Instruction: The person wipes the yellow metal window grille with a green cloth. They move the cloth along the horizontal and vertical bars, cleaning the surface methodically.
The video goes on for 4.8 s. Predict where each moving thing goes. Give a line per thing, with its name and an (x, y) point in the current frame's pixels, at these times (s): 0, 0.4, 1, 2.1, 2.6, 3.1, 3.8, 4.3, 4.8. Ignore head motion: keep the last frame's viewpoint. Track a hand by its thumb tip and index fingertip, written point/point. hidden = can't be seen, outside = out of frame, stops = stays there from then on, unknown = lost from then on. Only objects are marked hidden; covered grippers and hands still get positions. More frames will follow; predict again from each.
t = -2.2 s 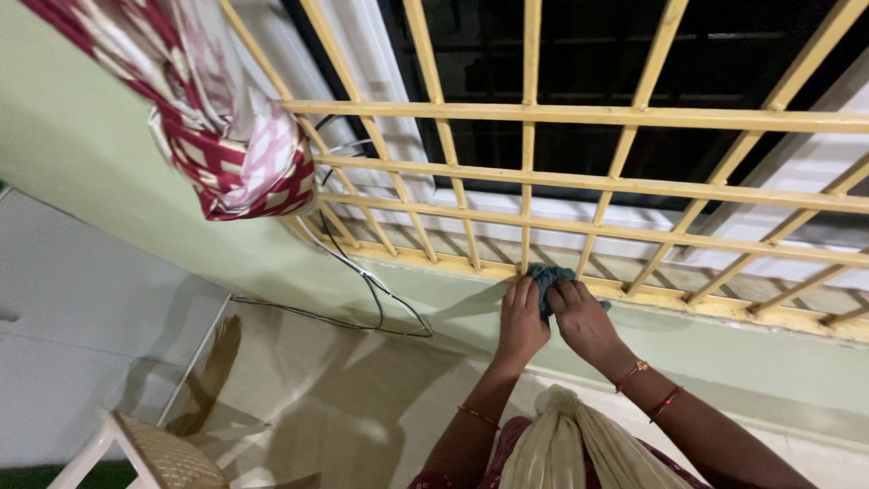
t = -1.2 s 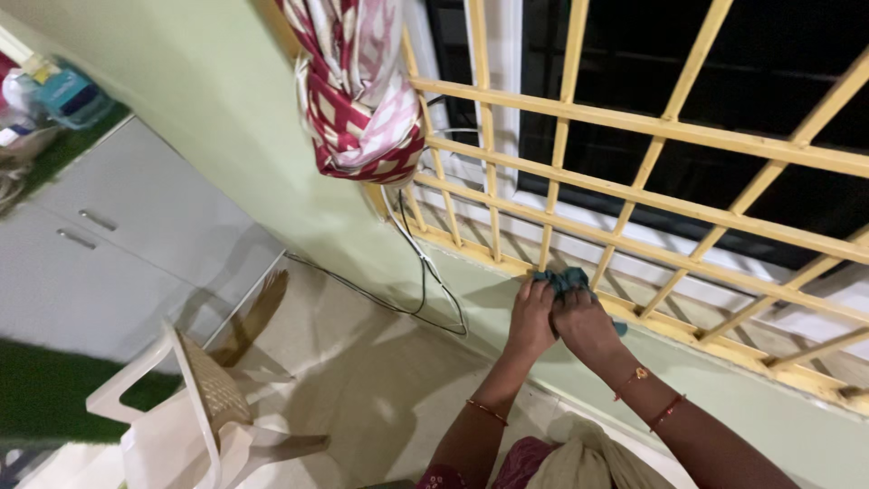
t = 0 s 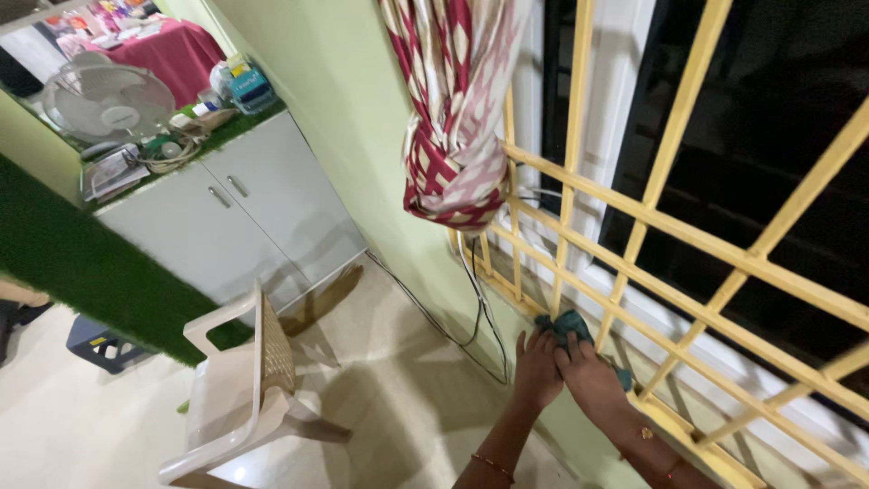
green cloth: (568, 330) (566, 328) (501, 301) (470, 263) (462, 221) (463, 260) (454, 190) (496, 273) (510, 304)
left hand: (561, 360)/(556, 337) (553, 353)/(551, 341) (489, 323)/(493, 301) (456, 288)/(456, 269) (456, 242)/(453, 238) (459, 280)/(455, 275) (446, 217)/(446, 205) (479, 295)/(483, 282) (506, 335)/(504, 324)
right hand: (576, 373)/(564, 350) (567, 366)/(556, 345) (503, 328)/(499, 317) (457, 286)/(457, 274) (439, 239)/(438, 230) (446, 275)/(442, 268) (451, 217)/(446, 202) (486, 299)/(484, 285) (514, 335)/(506, 323)

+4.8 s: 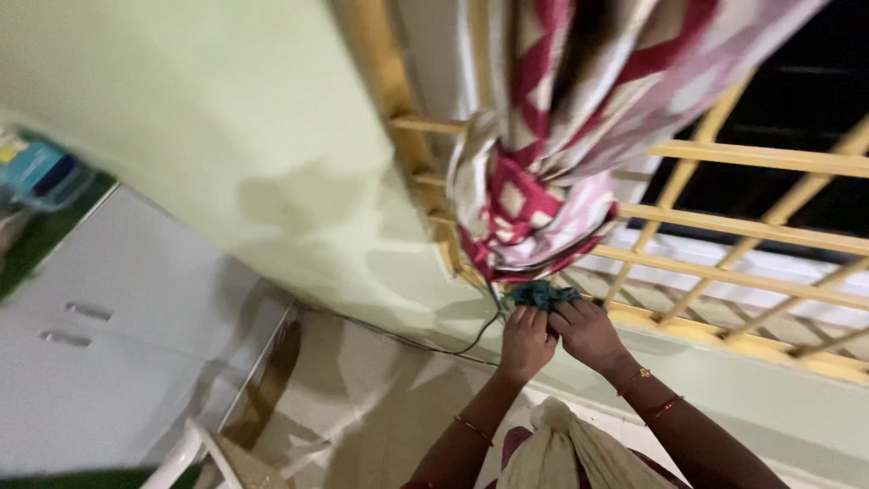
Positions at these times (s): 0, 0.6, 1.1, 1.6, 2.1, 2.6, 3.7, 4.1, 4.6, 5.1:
green cloth: (542, 296) (615, 306) (688, 327) (763, 343) (818, 353) outside outside outside outside outside
left hand: (552, 328)/(544, 320) (623, 339)/(619, 322) (693, 358)/(697, 345) (762, 373)/(756, 371) (808, 380)/(810, 376) outside outside outside outside outside
right hand: (566, 326)/(554, 319) (635, 339)/(629, 328) (718, 365)/(714, 354) (787, 379)/(785, 368) (838, 389)/(840, 377) outside outside outside outside outside

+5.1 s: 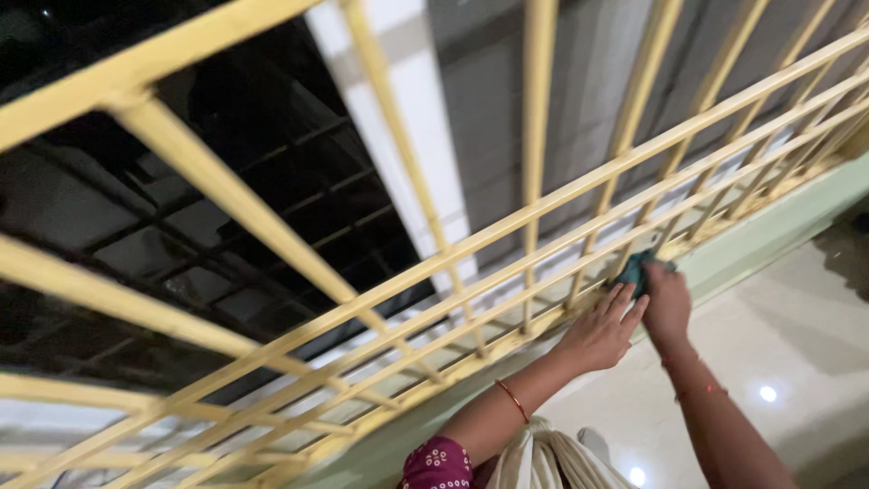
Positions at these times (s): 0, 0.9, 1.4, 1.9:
green cloth: (637, 272) (706, 229) (743, 171) (657, 223)
left hand: (628, 343)/(642, 299) (674, 298)/(693, 261) (752, 253)/(770, 214) (654, 275)/(676, 239)
right hand: (642, 286)/(643, 264) (714, 242)/(716, 231) (742, 197)/(760, 178) (644, 266)/(649, 254)

